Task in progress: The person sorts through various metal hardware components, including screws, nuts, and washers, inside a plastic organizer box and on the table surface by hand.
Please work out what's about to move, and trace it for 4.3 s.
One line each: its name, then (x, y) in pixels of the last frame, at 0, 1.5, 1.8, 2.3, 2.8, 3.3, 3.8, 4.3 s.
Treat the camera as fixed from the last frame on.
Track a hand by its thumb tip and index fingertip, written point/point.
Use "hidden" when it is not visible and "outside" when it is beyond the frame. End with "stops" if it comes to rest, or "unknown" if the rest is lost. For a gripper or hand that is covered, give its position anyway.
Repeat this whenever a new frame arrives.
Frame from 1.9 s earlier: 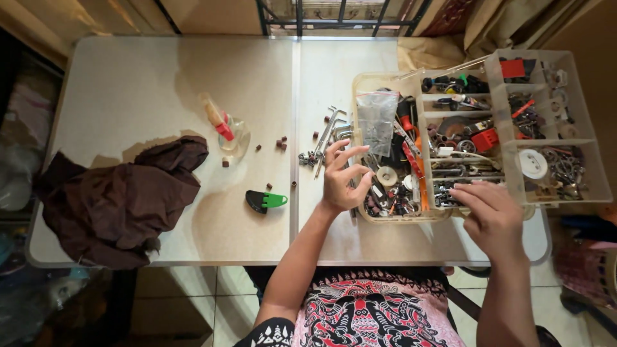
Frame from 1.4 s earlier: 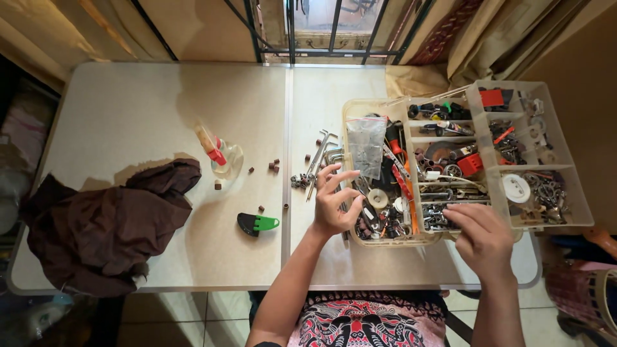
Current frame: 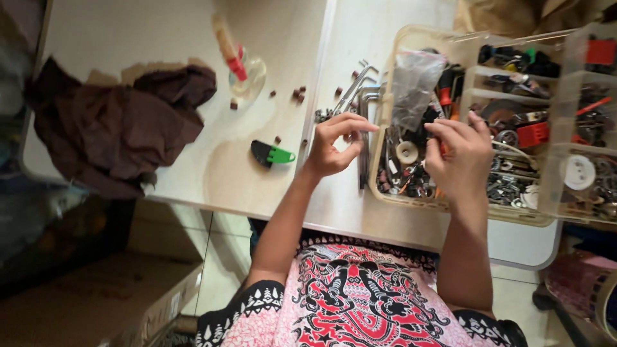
small dark metal screw: (360, 139) (439, 117) (453, 118) (457, 119) (457, 114) (458, 115) (457, 121) hidden
small metal nut: hidden (441, 123) (460, 123) (462, 123) (461, 119) (461, 120) (534, 150) (531, 178)
left hand: (357, 143)/(371, 130) (429, 123)/(422, 72) (451, 122)/(447, 87) (447, 123)/(450, 104) (450, 118)/(448, 106) (449, 120)/(450, 110) (452, 126)/(462, 112) (471, 160)/(489, 127)
right hand: (434, 138)/(430, 127) (440, 135)/(448, 117) (451, 132)/(466, 119) (453, 129)/(467, 120) (454, 126)/(464, 120) (459, 123)/(469, 119) (531, 156)/(538, 153) (535, 181)/(538, 176)

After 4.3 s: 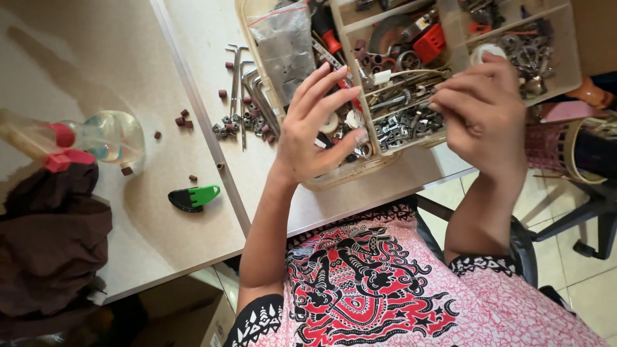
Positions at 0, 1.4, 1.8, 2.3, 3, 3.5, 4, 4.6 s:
left hand: (358, 130)/(353, 92) (368, 151)/(369, 120) (366, 149)/(371, 118) (371, 146)/(377, 115) (366, 146)/(372, 115) (362, 148)/(368, 118) (363, 149)/(368, 117) (360, 153)/(362, 120)
right hand: (437, 106)/(437, 102) (426, 122)/(417, 114) (427, 128)/(415, 117) (424, 132)/(419, 114) (406, 138)/(413, 112) (404, 139)/(407, 117) (404, 139)/(402, 120) (396, 101)/(396, 80)

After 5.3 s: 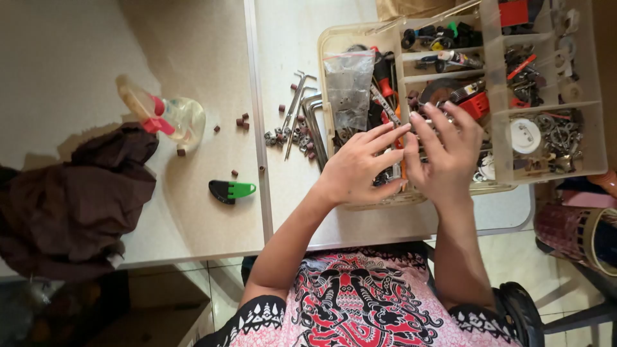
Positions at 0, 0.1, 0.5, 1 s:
right hand: (413, 136)/(415, 116) (411, 137)/(413, 116) (418, 146)/(410, 114) (417, 144)/(402, 117)

